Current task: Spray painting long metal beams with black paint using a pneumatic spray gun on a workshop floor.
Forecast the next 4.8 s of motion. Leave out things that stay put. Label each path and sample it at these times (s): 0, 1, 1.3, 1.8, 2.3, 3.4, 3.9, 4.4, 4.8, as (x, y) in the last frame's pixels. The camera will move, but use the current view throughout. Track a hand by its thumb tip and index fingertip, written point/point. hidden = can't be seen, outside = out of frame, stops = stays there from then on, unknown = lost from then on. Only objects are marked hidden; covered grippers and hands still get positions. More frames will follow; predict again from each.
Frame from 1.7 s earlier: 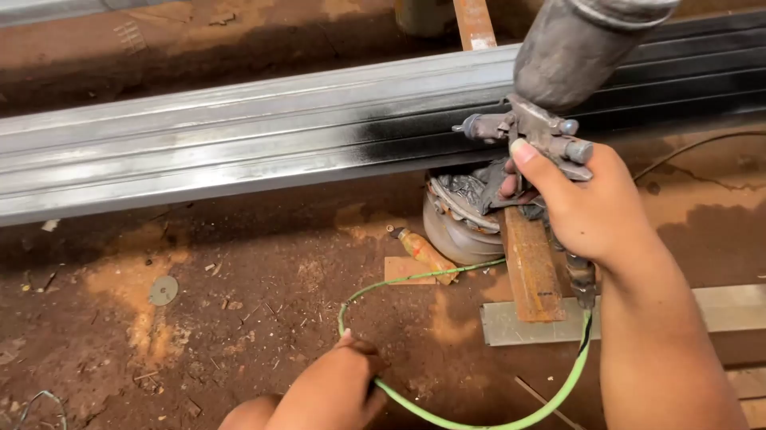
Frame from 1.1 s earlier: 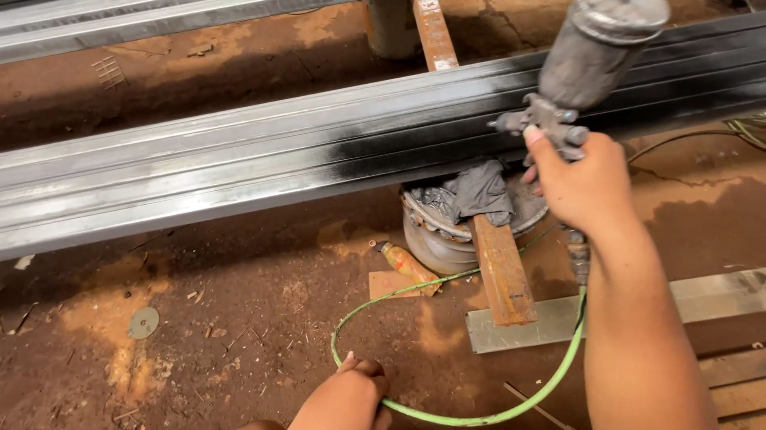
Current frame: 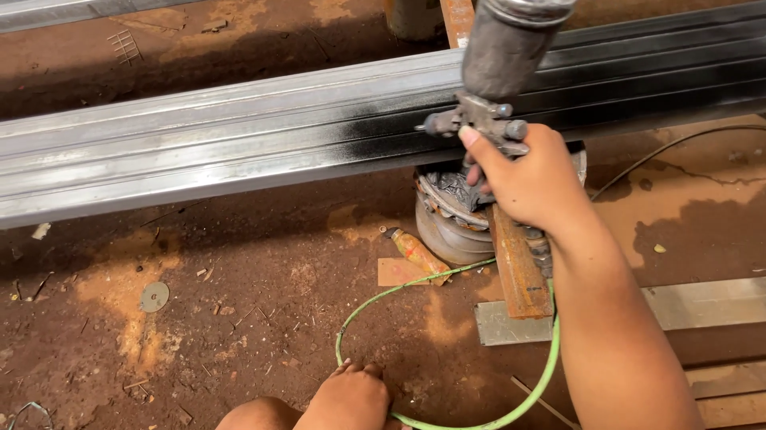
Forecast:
gray pneumatic spray gun with paint cup: (486, 119) (513, 107) (510, 106) (499, 111) (476, 121) (495, 117) (477, 124) (661, 83) (626, 85)
green air hose: (503, 420) (487, 415) (489, 412) (502, 415) (517, 422) outside (501, 427) (570, 362) (527, 365)
left hand: outside/(379, 401) (497, 225)/(496, 221) (498, 224)/(499, 223) (510, 245)/(539, 251) (510, 256)/(531, 275) (496, 233)/(518, 235) (533, 295)/(529, 310) (573, 376)/(570, 379) (503, 396)/(481, 393)
right hand: (465, 131)/(470, 168) (486, 109)/(476, 142) (486, 109)/(477, 142) (477, 121)/(467, 150) (450, 130)/(450, 180) (467, 122)/(456, 155) (454, 127)/(458, 168) (629, 87)/(621, 105) (597, 92)/(596, 111)

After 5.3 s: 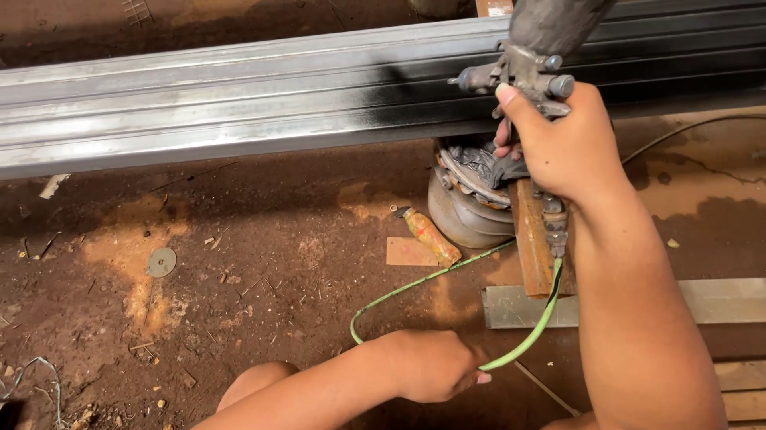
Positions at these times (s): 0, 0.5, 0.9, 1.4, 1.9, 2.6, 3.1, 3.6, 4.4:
gray pneumatic spray gun with paint cup: (529, 78) (549, 69) (697, 53) (683, 63) (580, 70) (524, 85) (701, 65) (719, 83) (493, 103)
green air hose: (517, 352) (513, 344) (553, 333) (567, 345) (539, 355) (528, 356) (582, 352) (603, 367) (545, 380)
left hand: (486, 382)/(461, 375) (480, 370)/(454, 366) (514, 366)/(493, 344) (525, 386)/(531, 338) (504, 399)/(505, 351) (492, 409)/(473, 371) (538, 404)/(553, 340) (549, 417)/(571, 356) (502, 428)/(487, 408)
right hand: (505, 88)/(502, 121) (524, 79)/(521, 112) (666, 58)/(681, 71) (650, 72)/(639, 100) (551, 79)/(544, 109) (499, 97)/(501, 125) (666, 74)/(658, 101) (681, 92)/(672, 116) (469, 118)/(480, 156)

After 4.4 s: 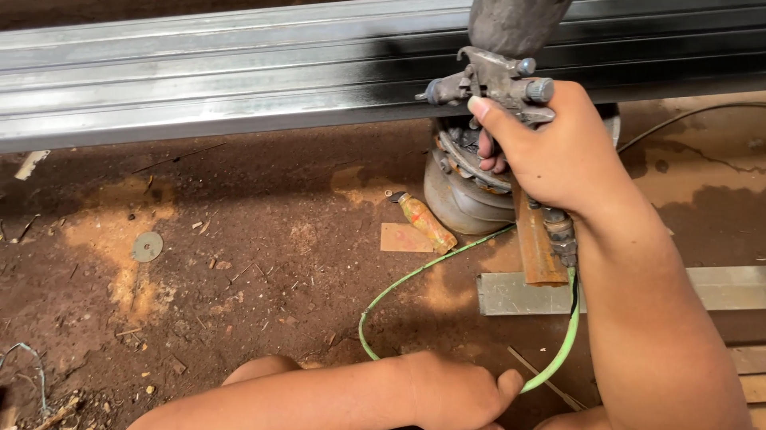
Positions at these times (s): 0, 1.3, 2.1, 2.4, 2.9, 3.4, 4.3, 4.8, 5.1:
gray pneumatic spray gun with paint cup: (503, 84) outside outside outside outside outside outside outside outside
green air hose: (546, 374) (579, 330) (584, 283) (585, 266) (597, 264) (547, 277) (507, 281) (553, 265) (583, 270)
left hand: (501, 423)/(486, 401) (522, 357)/(537, 326) (541, 305)/(525, 294) (542, 274)/(556, 240) (532, 271)/(565, 253) (504, 294)/(511, 272) (473, 301)/(421, 307) (513, 281)/(481, 274) (520, 282)/(490, 275)
right hand: (476, 100)/(487, 141) outside/(713, 82) outside (682, 2)/(671, 14) outside/(678, 19) outside/(553, 15) (470, 3)/(474, 25) outside/(620, 9) outside/(709, 8)

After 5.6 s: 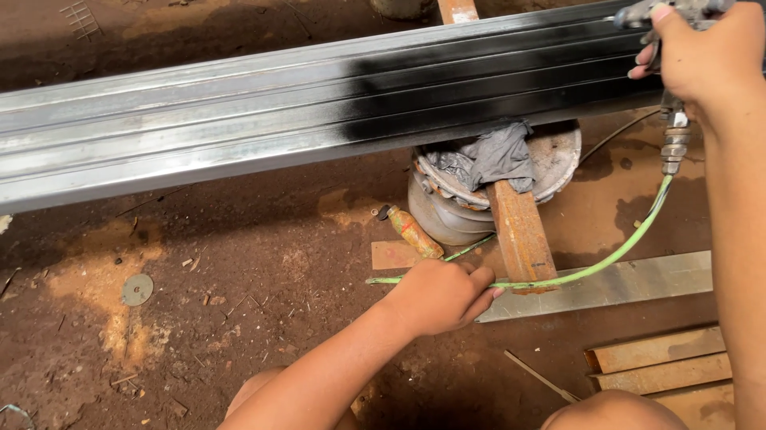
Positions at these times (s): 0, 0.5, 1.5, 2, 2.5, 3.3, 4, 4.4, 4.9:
gray pneumatic spray gun with paint cup: (688, 12) (513, 13) (530, 12) (663, 76) (660, 90) (505, 77) (588, 77) (677, 76) (669, 98)
green air hose: (563, 279) (511, 295) (509, 280) (544, 266) (552, 281) (483, 294) (513, 269) (552, 264) (554, 288)
left hand: (496, 293)/(469, 287) (472, 317)/(432, 314) (472, 304)/(417, 314) (476, 301)/(447, 291) (475, 301)/(449, 298) (415, 320)/(413, 313) (443, 295)/(431, 292) (463, 295)/(448, 290) (455, 305)/(446, 302)
right hand: (663, 4)/(667, 25) (491, 10)/(494, 18) (519, 4)/outside (657, 16)/(632, 24) (652, 20)/(631, 23) (465, 13)/(451, 30) (570, 5)/(555, 14) (672, 19)/(649, 23) (662, 18)/(641, 34)

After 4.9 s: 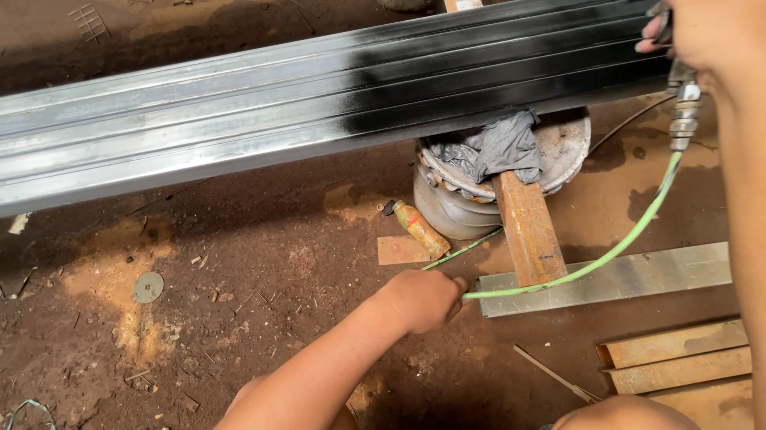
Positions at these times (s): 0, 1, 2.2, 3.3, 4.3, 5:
gray pneumatic spray gun with paint cup: (682, 81) (465, 23) (533, 50) outside (385, 151) (278, 165)
green air hose: (563, 281) (495, 342) (497, 351) (289, 400) (409, 419) outside
left hand: (460, 299)/(452, 296) (487, 374)/(487, 384) (465, 402)/(414, 413) (177, 392)/(197, 394) outside outside/(256, 429)
right hand: outside/(652, 15) (433, 18)/(433, 39) (506, 65)/(498, 82) outside/(274, 38) (366, 153)/(367, 189) (262, 163)/(269, 206)

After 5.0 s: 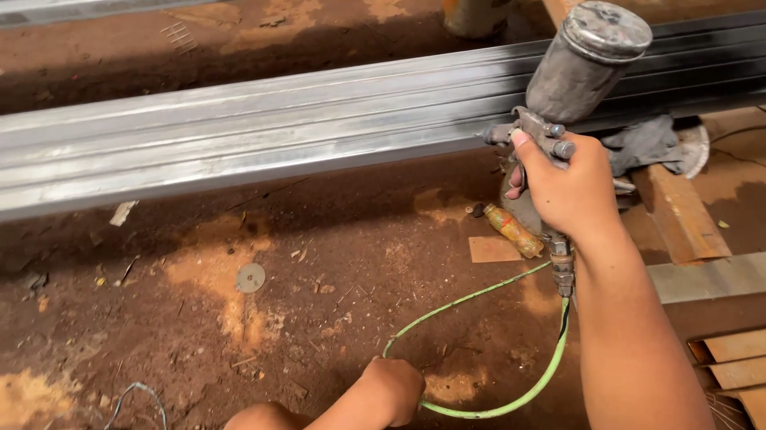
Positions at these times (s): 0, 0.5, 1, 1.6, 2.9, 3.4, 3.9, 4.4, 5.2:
gray pneumatic spray gun with paint cup: (541, 136) (388, 147) (369, 156) (507, 144) (462, 135) (362, 132) (408, 140) (536, 134) (659, 113)
green air hose: (493, 413) (469, 407) (463, 413) (495, 413) (503, 422) (484, 415) (493, 420) (514, 417) (539, 401)
left hand: (408, 410)/(406, 403) (414, 426)/(412, 417) (412, 426)/(421, 414) (442, 427)/(431, 418) outside outside/(438, 426) outside outside (459, 424)/(451, 423)
right hand: (519, 136)/(521, 172) (364, 152)/(375, 182) (351, 157)/(361, 191) (480, 147)/(474, 186) (440, 136)/(438, 167) (341, 138)/(344, 162) (387, 142)/(391, 172) (516, 132)/(510, 156) (632, 108)/(620, 123)

